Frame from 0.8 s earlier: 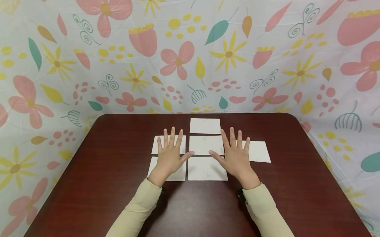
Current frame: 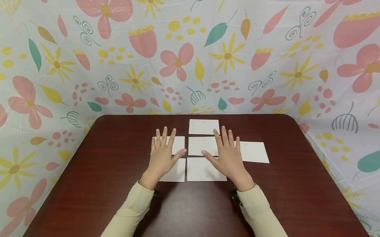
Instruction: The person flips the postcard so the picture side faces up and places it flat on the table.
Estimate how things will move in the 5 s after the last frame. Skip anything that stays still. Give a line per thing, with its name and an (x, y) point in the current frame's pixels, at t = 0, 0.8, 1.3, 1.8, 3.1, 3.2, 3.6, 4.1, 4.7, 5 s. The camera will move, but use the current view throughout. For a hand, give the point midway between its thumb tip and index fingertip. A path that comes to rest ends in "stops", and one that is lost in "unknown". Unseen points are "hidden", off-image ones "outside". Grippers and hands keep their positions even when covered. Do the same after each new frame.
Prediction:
teal postcard with lines of small characters and white back: (166, 169) (166, 169) (166, 169) (166, 169) (164, 168) (165, 167) (164, 164) (164, 163) (163, 159) (163, 157)
left hand: (186, 140) (163, 145) (159, 152) (158, 159) (154, 162) (154, 161) (152, 159) (153, 159) (151, 156) (149, 153)
right hand: (215, 141) (197, 149) (190, 162) (188, 167) (187, 166) (188, 166) (189, 164) (189, 163) (188, 160) (188, 155)

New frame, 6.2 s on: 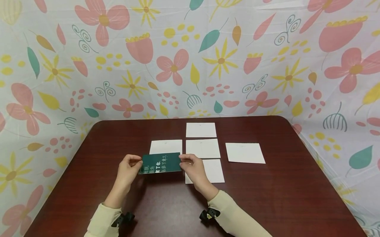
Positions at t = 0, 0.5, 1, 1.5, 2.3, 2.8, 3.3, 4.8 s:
teal postcard with lines of small characters and white back: (161, 163) (162, 162) (162, 163) (163, 167) (164, 170) stops
left hand: (147, 161) (149, 160) (150, 160) (152, 164) (154, 168) (154, 168) (155, 168) (193, 169)
right hand: (186, 160) (187, 160) (187, 162) (187, 167) (185, 170) (184, 171) (185, 170) (227, 166)

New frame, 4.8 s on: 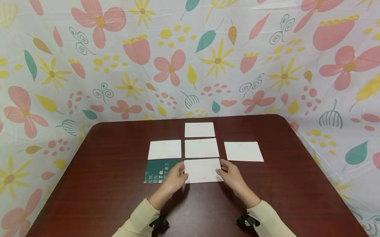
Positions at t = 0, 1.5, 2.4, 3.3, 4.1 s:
teal postcard with four large characters and white back: (202, 170) (203, 168) (202, 164) (201, 158) (202, 159)
left hand: (192, 168) (189, 165) (190, 163) (188, 157) (187, 157)
right hand: (225, 165) (228, 164) (227, 160) (228, 154) (229, 156)

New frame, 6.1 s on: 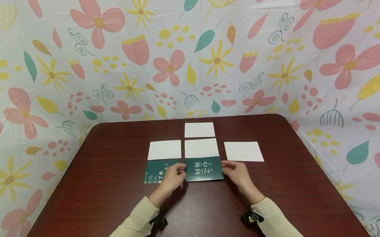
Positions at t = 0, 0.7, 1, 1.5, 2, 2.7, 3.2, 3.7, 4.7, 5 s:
left hand: (191, 170) (192, 171) (193, 172) (192, 169) (190, 158) (192, 148) (192, 148) (191, 146) (190, 143) (190, 140)
right hand: (228, 166) (228, 169) (227, 169) (227, 167) (226, 156) (223, 145) (223, 146) (223, 145) (224, 141) (223, 139)

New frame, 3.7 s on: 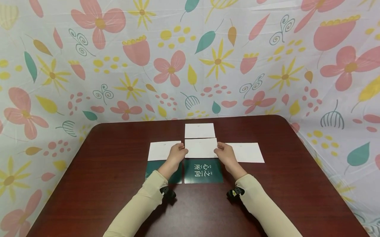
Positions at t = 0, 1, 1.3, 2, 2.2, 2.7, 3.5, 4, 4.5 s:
right hand: (223, 146) (224, 142) (224, 140) (226, 138) (227, 140) (225, 144) (225, 145) (225, 147) (224, 149)

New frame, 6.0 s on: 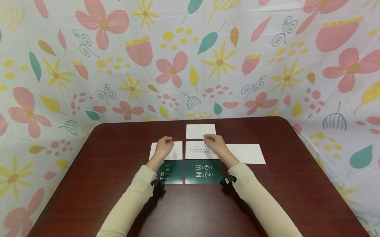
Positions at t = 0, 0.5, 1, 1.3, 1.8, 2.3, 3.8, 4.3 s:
pale postcard with red characters: (166, 151) (166, 151) (166, 151) (167, 151) (166, 150) (165, 149) (165, 139) (165, 140)
left hand: (179, 140) (162, 139) unknown
right hand: (210, 137) (191, 140) (188, 143) (188, 143) (187, 142) (185, 142) (187, 135) (187, 138)

